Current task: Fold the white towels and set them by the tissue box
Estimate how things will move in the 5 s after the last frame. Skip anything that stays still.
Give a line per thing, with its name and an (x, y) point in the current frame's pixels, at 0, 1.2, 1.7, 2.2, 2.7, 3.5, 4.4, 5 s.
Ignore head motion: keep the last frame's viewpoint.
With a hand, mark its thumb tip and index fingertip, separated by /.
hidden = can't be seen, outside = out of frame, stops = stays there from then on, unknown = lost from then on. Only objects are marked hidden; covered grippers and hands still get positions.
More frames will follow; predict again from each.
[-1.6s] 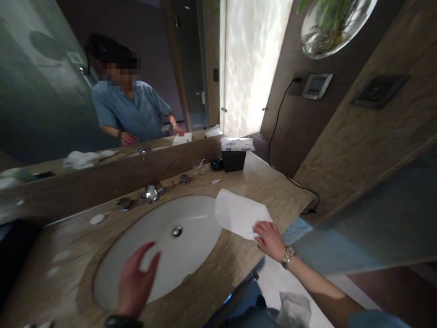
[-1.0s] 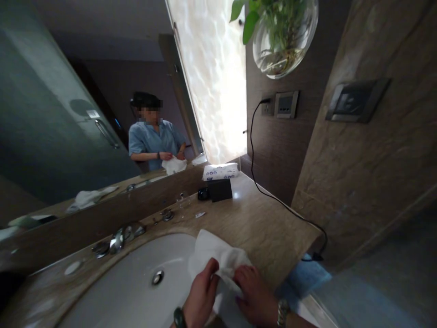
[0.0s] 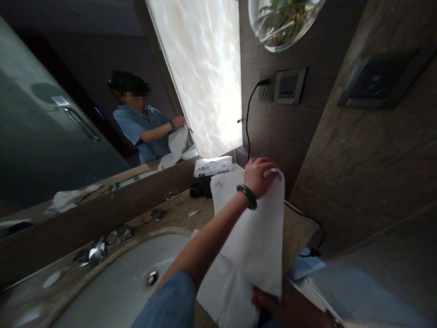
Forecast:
white hand towel: (251, 232) (249, 243) (250, 239) (251, 216) (251, 214) (248, 202) (241, 178) (240, 177)
white hand towel: (215, 287) (215, 287) (215, 287) (215, 287) (215, 287) (215, 287) (216, 273) (201, 285)
left hand: (275, 172)/(277, 169) (256, 230)/(253, 223) (230, 288)/(246, 276) (239, 211)/(242, 215) (246, 230)/(245, 218) (245, 201)/(245, 202) (188, 267)/(191, 270) (179, 248)/(181, 251)
right hand: (260, 293)/(259, 296) (258, 222)/(255, 222) (260, 235)/(254, 234) (264, 238)/(263, 225) (260, 233)/(253, 225) (247, 200)/(247, 201) (235, 189)/(234, 182) (221, 264)/(210, 257)

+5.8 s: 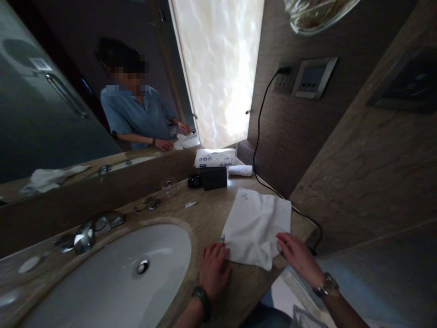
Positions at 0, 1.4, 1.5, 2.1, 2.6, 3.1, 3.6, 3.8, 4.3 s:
white hand towel: (257, 226) (241, 250) (246, 258) (251, 240) (251, 254) (242, 252) (251, 254) (252, 247) (250, 216)
left hand: (226, 267)/(230, 252) (211, 232)/(210, 232) (224, 228)/(222, 227) (248, 297)/(251, 274) (243, 241)/(245, 236) (212, 235)/(210, 228) (255, 245)/(251, 228) (235, 278)/(248, 256) (240, 204)/(240, 210)
right hand: (279, 239)/(274, 238) (254, 232)/(254, 225) (242, 236)/(240, 227) (260, 243)/(257, 235) (256, 229)/(257, 220) (265, 220)/(263, 216) (264, 224)/(261, 222) (261, 232)/(253, 226) (262, 227)/(261, 224)

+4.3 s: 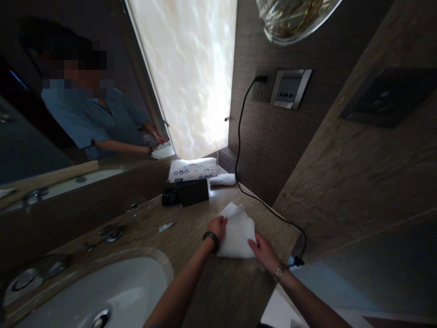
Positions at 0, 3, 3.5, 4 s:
white hand towel: (236, 233) (226, 193) (230, 193) (230, 193)
chrome tap handle: (111, 233) (111, 233) (111, 233) (119, 237)
left hand: (224, 220)/(225, 226) outside unknown
right hand: (250, 243)/(248, 238) (215, 186)/(216, 184) (139, 263)/(137, 250) (121, 236)/(116, 237)

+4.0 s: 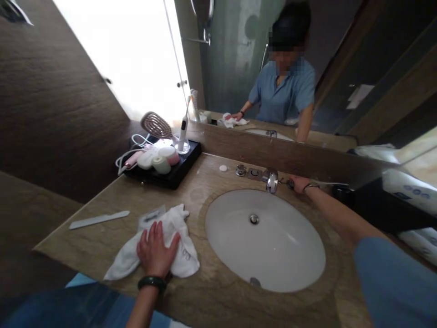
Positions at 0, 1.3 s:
right hand: (293, 183)/(289, 181) (248, 204)/(248, 213)

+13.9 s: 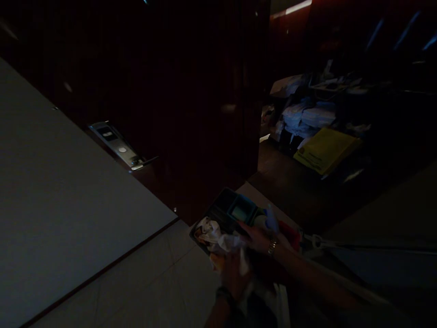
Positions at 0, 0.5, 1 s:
stained white rag: (217, 237) (237, 200) (248, 134)
left hand: (251, 274)/(239, 250) (232, 198)/(234, 193) (247, 124)/(243, 129)

